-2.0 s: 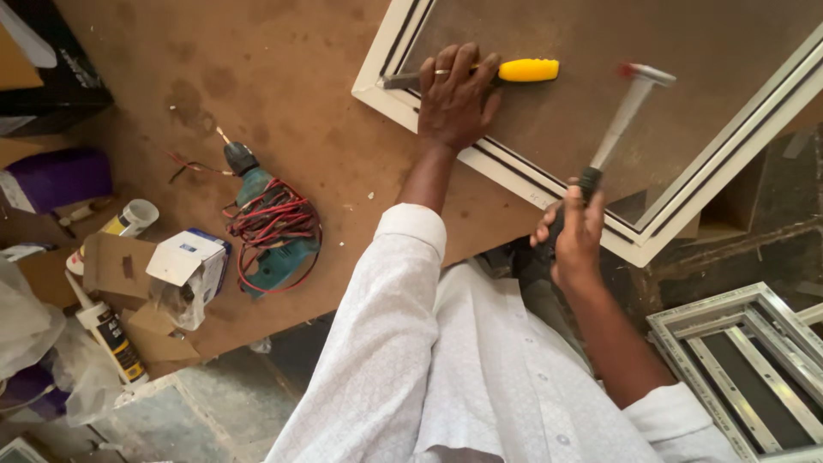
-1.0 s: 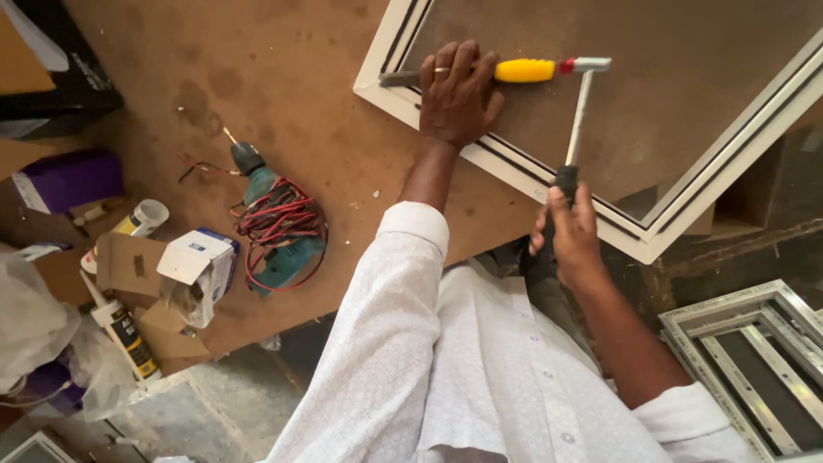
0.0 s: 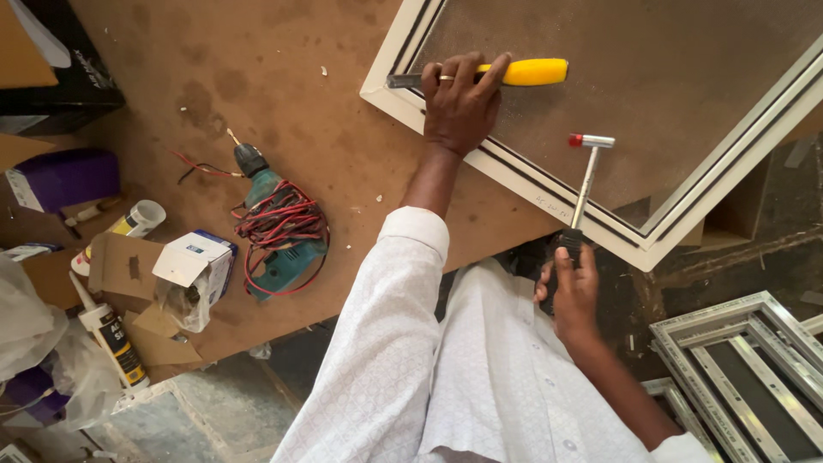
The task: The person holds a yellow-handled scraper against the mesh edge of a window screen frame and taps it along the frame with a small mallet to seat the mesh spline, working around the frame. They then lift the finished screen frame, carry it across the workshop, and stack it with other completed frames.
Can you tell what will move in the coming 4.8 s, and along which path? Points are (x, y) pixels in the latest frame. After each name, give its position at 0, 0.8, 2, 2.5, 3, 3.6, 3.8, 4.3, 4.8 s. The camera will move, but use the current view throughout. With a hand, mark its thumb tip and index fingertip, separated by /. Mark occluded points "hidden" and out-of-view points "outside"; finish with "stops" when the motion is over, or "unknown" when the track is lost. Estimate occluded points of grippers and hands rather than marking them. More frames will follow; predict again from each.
yellow-handled scraper: (499, 75) (495, 75) (494, 81) (485, 78) (492, 85) (488, 86) stops
small red-tipped mallet: (577, 213) (566, 210) (610, 161) (570, 159) (595, 159) (573, 161) (570, 159) (575, 158) (563, 167)
left hand: (494, 85)/(504, 56) (496, 82)/(499, 56) (493, 94)/(495, 64) (484, 88)/(487, 59) (494, 97)/(495, 66) (490, 99)/(486, 67) (492, 100)/(484, 64) (501, 105)/(483, 71) (497, 104)/(480, 70)
right hand: (561, 249)/(561, 245) (550, 247)/(552, 233) (583, 206)/(581, 203) (564, 202)/(561, 202) (579, 200)/(575, 193) (565, 201)/(560, 196) (558, 198)/(558, 197) (573, 196)/(568, 197) (560, 205)/(554, 201)

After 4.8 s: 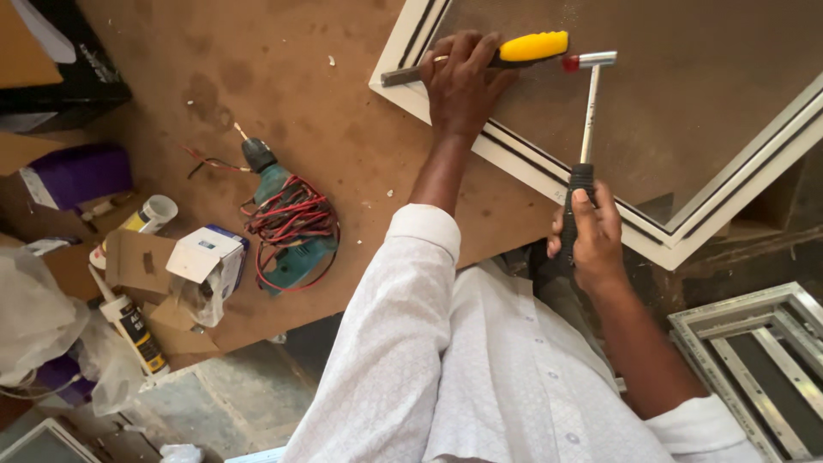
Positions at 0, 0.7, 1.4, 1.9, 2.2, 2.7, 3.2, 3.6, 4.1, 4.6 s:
yellow-handled scraper: (498, 57) (495, 59) (495, 70) (489, 66) (488, 68) (491, 65) (489, 66) (473, 55) (495, 72) (499, 75)
small red-tipped mallet: (586, 148) (592, 142) (634, 160) (618, 144) (604, 144) (624, 198) (602, 180) (606, 138) (608, 152) (593, 163)
left hand: (514, 76)/(496, 37) (521, 73)/(495, 40) (515, 86)/(499, 50) (504, 85)/(490, 48) (504, 88)/(489, 51) (509, 81)/(496, 43) (505, 85)/(493, 45) (496, 66)/(476, 33) (508, 90)/(501, 47) (512, 93)/(505, 50)
right hand: (582, 191)/(575, 186) (588, 183)/(577, 182) (601, 209)/(609, 194) (583, 189)/(586, 179) (579, 192)/(583, 182) (598, 239)/(603, 228) (580, 225)/(584, 212) (576, 185)/(582, 172) (579, 196)/(583, 194) (571, 204)/(573, 206)

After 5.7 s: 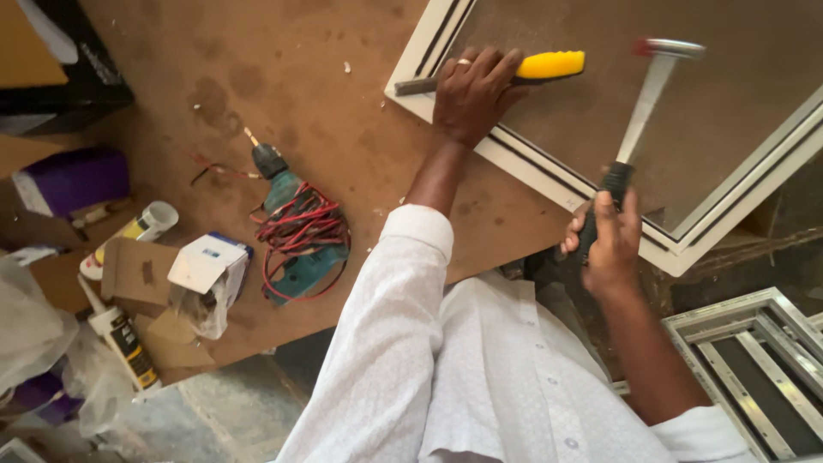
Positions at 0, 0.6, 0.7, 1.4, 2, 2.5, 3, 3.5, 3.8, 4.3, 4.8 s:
yellow-handled scraper: (512, 73) (510, 72) (509, 75) (504, 75) (502, 75) (496, 76) (347, 64) (362, 83) (363, 85) (445, 218) (529, 285)
small red-tipped mallet: (628, 147) (626, 146) (603, 149) (612, 151) (620, 152) (569, 174) (708, 326) (733, 336) (731, 316) outside outside
white window screen frame: (625, 84) (625, 84) (625, 84) (625, 84) (625, 84) (625, 84) (625, 84) (676, 39) (690, 21) outside outside
left hand: (527, 89)/(516, 52) (525, 89)/(512, 52) (526, 91)/(513, 56) (526, 95)/(512, 62) (525, 90)/(509, 57) (517, 94)/(506, 58) (386, 39)/(349, 44) (406, 74)/(369, 84) (405, 69)/(375, 80) (475, 186)/(460, 199) (556, 258)/(539, 263)
right hand: (604, 195)/(603, 178) (597, 191)/(594, 182) (597, 192)/(592, 184) (596, 197)/(591, 183) (591, 196)/(588, 188) (562, 225)/(560, 206) (652, 358)/(670, 354) (672, 353)/(687, 355) (678, 342)/(687, 345) (805, 305)/(814, 311) outside

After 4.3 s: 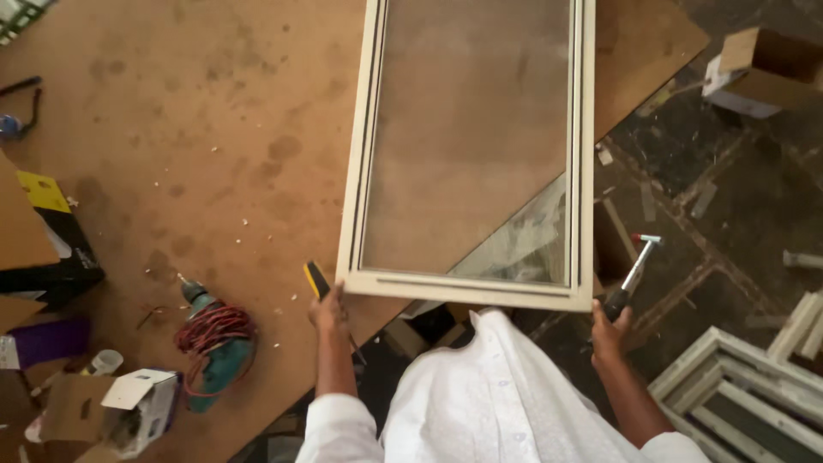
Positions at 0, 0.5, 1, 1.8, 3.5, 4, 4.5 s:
yellow-handled scraper: (327, 300) (409, 339) (429, 336) (426, 309) (506, 230) (497, 267) (469, 259)
small red-tipped mallet: (629, 280) (688, 262) (683, 339) (640, 355) hidden hidden hidden
white window screen frame: (469, 129) (542, 116) (563, 127) (593, 154) (564, 117) (531, 135) (490, 108)
left hand: (342, 273)/(334, 285) (422, 313)/(412, 321) (453, 324)/(440, 330) (454, 301)/(439, 302) (531, 207)/(512, 213) (502, 238)/(500, 252) (479, 233)/(466, 247)
right hand: (593, 291)/(607, 295) (659, 280)/(666, 270) (662, 314)/(651, 312) (639, 331)/(645, 327) unknown

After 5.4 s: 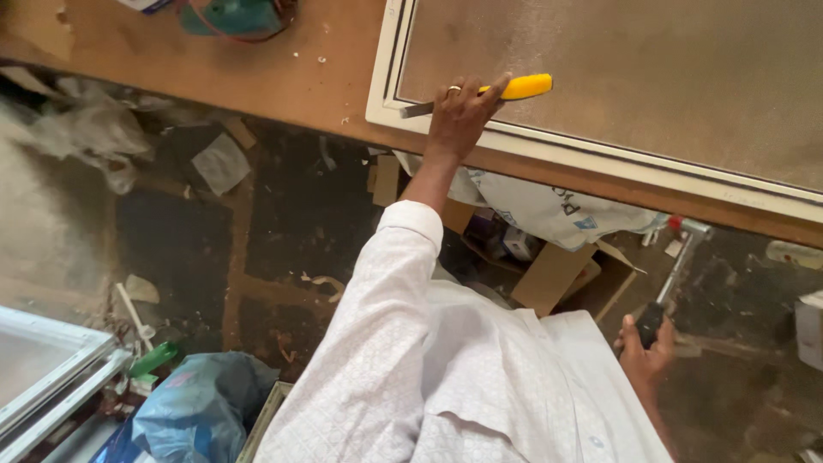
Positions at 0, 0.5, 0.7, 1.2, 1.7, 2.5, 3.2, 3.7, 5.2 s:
yellow-handled scraper: (489, 95) (485, 85) (487, 83) (477, 73) (471, 76) (469, 77) (468, 75) (465, 75) (461, 74)
small red-tipped mallet: (667, 286) (608, 299) (590, 271) (602, 123) (564, 114) (557, 119) (585, 114) (580, 109) (562, 112)
left hand: (504, 98)/(510, 69) (495, 91)/(499, 60) (495, 92)/(489, 62) (486, 84)/(477, 55) (480, 87)/(472, 61) (479, 89)/(469, 64) (479, 86)/(466, 63) (477, 88)/(464, 65) (471, 87)/(460, 66)
right hand: (624, 319)/(639, 314) (572, 332)/(585, 328) (568, 309)/(585, 296) (591, 166)/(592, 162) (566, 154)/(569, 142) (557, 153)/(560, 144) (559, 151)/(561, 145) (554, 148)/(556, 138) (546, 154)/(547, 141)

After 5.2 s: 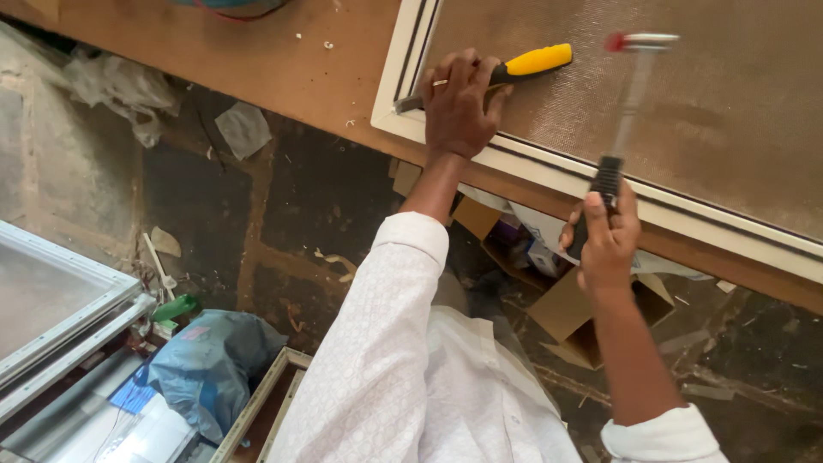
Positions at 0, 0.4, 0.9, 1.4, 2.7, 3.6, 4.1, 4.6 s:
small red-tipped mallet: (619, 141) (631, 140) (608, 163) (600, 176) (638, 152) (630, 142) (620, 146) (612, 143)
left hand: (508, 91)/(496, 64) (505, 87)/(498, 54) (517, 85)/(499, 56) stops
right hand: (587, 193)/(593, 173) (595, 193)/(601, 175) (581, 212)/(590, 190) (574, 227)/(585, 205) (617, 206)/(626, 181) (604, 197)/(611, 176) (594, 196)/(599, 177) (586, 194)/(594, 172)

